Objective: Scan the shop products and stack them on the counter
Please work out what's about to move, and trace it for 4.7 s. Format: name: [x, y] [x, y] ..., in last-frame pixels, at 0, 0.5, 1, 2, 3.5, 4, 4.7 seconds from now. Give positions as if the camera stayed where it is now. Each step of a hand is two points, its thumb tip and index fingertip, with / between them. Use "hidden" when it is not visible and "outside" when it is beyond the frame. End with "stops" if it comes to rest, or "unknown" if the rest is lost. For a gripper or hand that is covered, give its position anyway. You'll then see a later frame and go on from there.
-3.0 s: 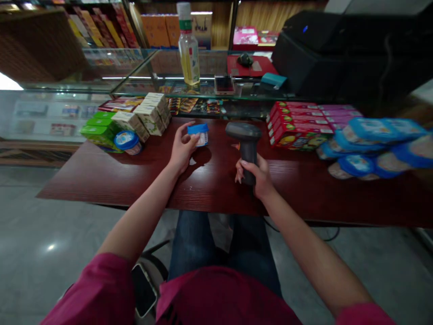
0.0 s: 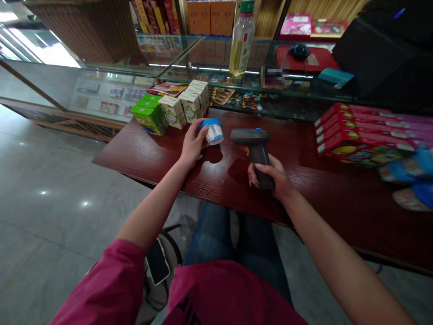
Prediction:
black handheld barcode scanner: [256, 152] [253, 154] [254, 153] outside [357, 167] [268, 152] [276, 149]
small cup with blue lid: [212, 132] [221, 133] [221, 132] [288, 132] outside stops
bunch of white candy boxes: [173, 111] [173, 111] [173, 111] [173, 111] [173, 111] [173, 111] [213, 125]
left hand: [208, 127]/[208, 121] [221, 131]/[221, 123] [219, 130]/[221, 123] [293, 136]/[283, 123] [276, 136]/[278, 119] [187, 107]/[180, 105] [211, 123]/[203, 103]
right hand: [254, 165]/[253, 161] [246, 168]/[247, 157] [247, 167]/[247, 157] [405, 205]/[419, 206] [335, 187]/[341, 183] [263, 162]/[263, 162] [271, 157]/[273, 163]

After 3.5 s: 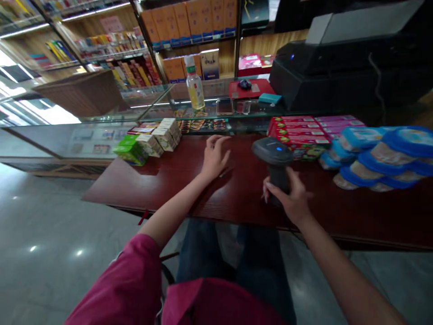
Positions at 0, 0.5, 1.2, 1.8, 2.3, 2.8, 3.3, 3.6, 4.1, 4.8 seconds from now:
black handheld barcode scanner: [276, 164] [221, 164] [226, 161] [226, 161] [226, 160] [216, 168] [218, 166] [231, 158] [254, 158] [372, 191]
bunch of white candy boxes: [150, 144] [150, 144] [181, 150] [188, 148] [190, 149] [188, 150] [187, 151] [191, 150] [196, 153] [299, 165]
left hand: [230, 151]/[228, 138] [158, 141]/[154, 139] [177, 150]/[170, 135] [180, 151]/[183, 145] [184, 145]/[186, 145] [183, 145]/[187, 145] [182, 145]/[187, 146] [191, 152]/[185, 146] [194, 164]/[198, 148] [285, 173]/[280, 162]
right hand: [265, 182]/[272, 178] [218, 173]/[221, 173] [223, 168]/[228, 172] [223, 167]/[227, 168] [224, 167]/[225, 167] [214, 179]/[215, 176] [216, 176]/[217, 173] [226, 166]/[229, 164] [247, 167]/[251, 165] [337, 197]/[350, 199]

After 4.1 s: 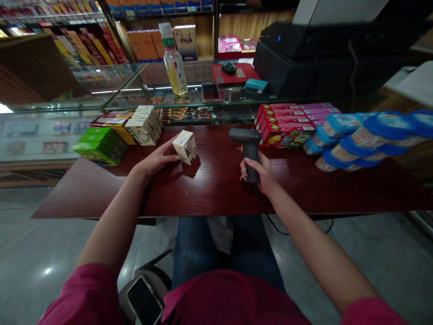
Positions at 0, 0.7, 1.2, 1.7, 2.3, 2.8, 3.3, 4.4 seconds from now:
black handheld barcode scanner: [250, 149] [356, 173] [370, 179] [316, 159] [227, 147] [229, 146] [232, 145] [221, 155]
bunch of white candy boxes: [185, 147] [288, 153] [311, 143] [304, 142] stops
bunch of white candy boxes: [140, 131] [140, 131] [140, 131] [140, 131] [139, 128] [161, 134] [187, 137] [189, 135]
left hand: [183, 159]/[185, 141] [275, 161]/[270, 151] [295, 151]/[290, 144] [268, 153]/[261, 151] [154, 134]/[124, 123] [171, 135]/[147, 124] [186, 139]/[184, 130] [190, 132]/[189, 136]
right hand: [243, 159]/[245, 156] [327, 181]/[336, 181] [339, 185]/[350, 188] [294, 172]/[301, 170] [225, 154]/[224, 155] [227, 152]/[227, 155] [229, 151]/[230, 155] [217, 167]/[216, 161]

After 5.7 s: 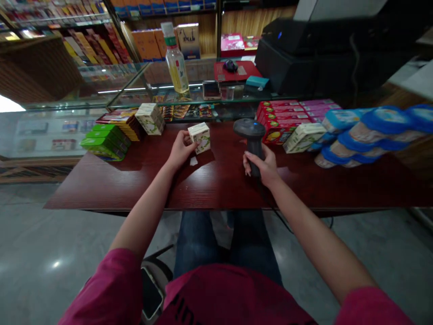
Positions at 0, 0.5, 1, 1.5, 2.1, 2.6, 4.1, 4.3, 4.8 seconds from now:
black handheld barcode scanner: [252, 141] [339, 153] [336, 153] [257, 151] [207, 143] [213, 139] [206, 149] [205, 149] [220, 138]
bunch of white candy boxes: [200, 137] [276, 142] [289, 138] stops
bunch of white candy boxes: [148, 121] [148, 121] [148, 121] [148, 121] [149, 118] [171, 126] [180, 128] [182, 128] [183, 131]
left hand: [202, 142]/[194, 135] [265, 147]/[264, 136] [280, 143]/[273, 138] [204, 134]/[200, 133] [162, 127]/[137, 116] [182, 134]/[164, 123] [183, 124]/[179, 127] [184, 126]/[181, 127] [179, 134]/[181, 127]
right hand: [244, 152]/[246, 145] [317, 163]/[320, 163] [317, 162]/[317, 158] [250, 163]/[251, 159] [201, 152]/[205, 149] [207, 147]/[208, 143] [199, 163]/[205, 157] [198, 163]/[205, 157] [212, 146]/[216, 142]

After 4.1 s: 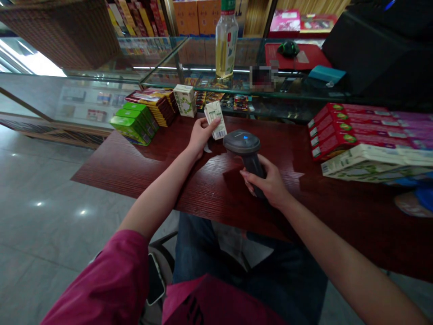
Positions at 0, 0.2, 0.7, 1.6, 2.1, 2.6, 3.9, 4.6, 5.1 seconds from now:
black handheld barcode scanner: [248, 155] [248, 155] [270, 145] [328, 149] outside outside [269, 135] [265, 140] [264, 139]
bunch of white candy boxes: [215, 120] [216, 121] [219, 126] [235, 134] [369, 194] [401, 185] stops
bunch of white candy boxes: [185, 100] [185, 100] [185, 100] [185, 100] [185, 100] [185, 100] [185, 101] [221, 109] [226, 113]
left hand: [219, 116]/[212, 119] [219, 119]/[214, 119] [215, 129]/[216, 119] [234, 135]/[230, 130] [358, 198]/[355, 177] [377, 188]/[369, 173] [196, 119]/[180, 107] [212, 121]/[209, 116] [231, 122]/[226, 108]
right hand: [236, 173]/[243, 165] [237, 172]/[243, 165] [258, 154]/[260, 148] [306, 164]/[307, 154] outside outside [262, 143]/[262, 140] [260, 147]/[257, 142] [260, 146]/[257, 142]

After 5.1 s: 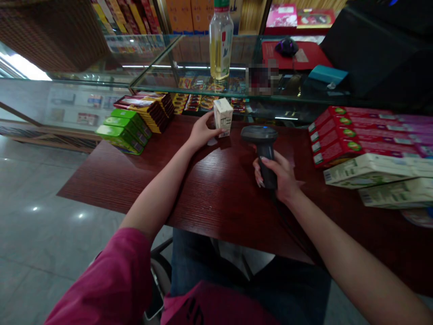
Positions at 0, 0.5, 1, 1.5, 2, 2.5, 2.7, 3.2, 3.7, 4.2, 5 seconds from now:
black handheld barcode scanner: [264, 149] [258, 156] [266, 153] [280, 147] outside outside outside [380, 199] [240, 176] [244, 178] [258, 171]
bunch of white candy boxes: [223, 117] [222, 118] [221, 121] [219, 121] [273, 159] [347, 179] [353, 178] [364, 183] stops
bunch of green candy boxes: [119, 138] [119, 138] [119, 138] [119, 138] [119, 138] [119, 138] [119, 138] [119, 138] [119, 138] [138, 151] [207, 128]
left hand: [228, 128]/[222, 112] [225, 121]/[224, 120] [223, 129]/[221, 115] [221, 133]/[213, 117] [269, 170]/[268, 154] [340, 191]/[340, 180] [344, 190]/[344, 181] [272, 166]/[268, 158] [127, 142]/[85, 137] [158, 156]/[139, 145] [204, 123]/[207, 130]
right hand: [260, 158]/[257, 150] [253, 168]/[253, 162] [262, 163]/[257, 154] [273, 157]/[272, 150] [402, 226]/[391, 214] outside outside [370, 213]/[346, 197] [239, 182]/[235, 176] [242, 183]/[237, 177] [260, 178]/[250, 173]

